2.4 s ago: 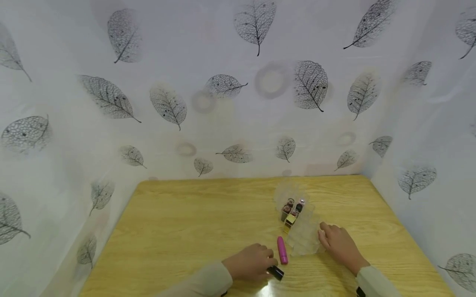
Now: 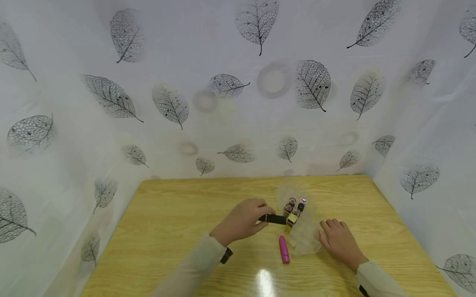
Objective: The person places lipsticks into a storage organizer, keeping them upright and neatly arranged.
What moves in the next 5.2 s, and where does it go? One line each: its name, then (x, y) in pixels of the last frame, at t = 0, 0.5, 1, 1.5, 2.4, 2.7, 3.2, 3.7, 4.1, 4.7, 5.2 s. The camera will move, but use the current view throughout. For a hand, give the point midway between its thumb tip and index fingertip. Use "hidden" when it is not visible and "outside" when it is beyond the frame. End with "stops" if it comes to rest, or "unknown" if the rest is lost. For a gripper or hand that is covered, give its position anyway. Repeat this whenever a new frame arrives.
black lipstick tube: (272, 219) (277, 212) (283, 199) (293, 187) (313, 208) (309, 210) (306, 217) (305, 221) stops
left hand: (272, 221) (278, 214) (285, 202) (296, 188) (314, 209) (312, 211) (308, 219) (306, 213) (287, 223) (288, 256) (284, 255)

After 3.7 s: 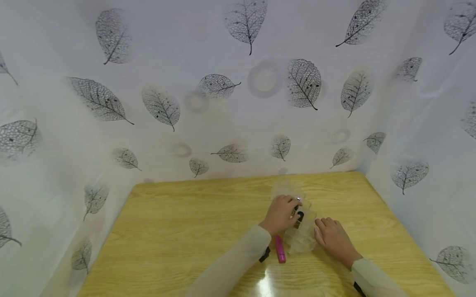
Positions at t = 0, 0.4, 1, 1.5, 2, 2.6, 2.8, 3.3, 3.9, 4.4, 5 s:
pink lipstick tube: (280, 249) (280, 249) (281, 254) (276, 251) (272, 223) (276, 215) (276, 215) (278, 210) (288, 207) (282, 205) (295, 200)
left hand: (301, 211) (282, 223) (283, 255) (279, 254) (279, 227) (282, 217) (284, 217) (281, 212) (290, 206) (286, 204) (298, 197)
right hand: (316, 228) (316, 227) (316, 228) (316, 228) (315, 227) (293, 213) (285, 217) (286, 219) (287, 221) (315, 213) (317, 226)

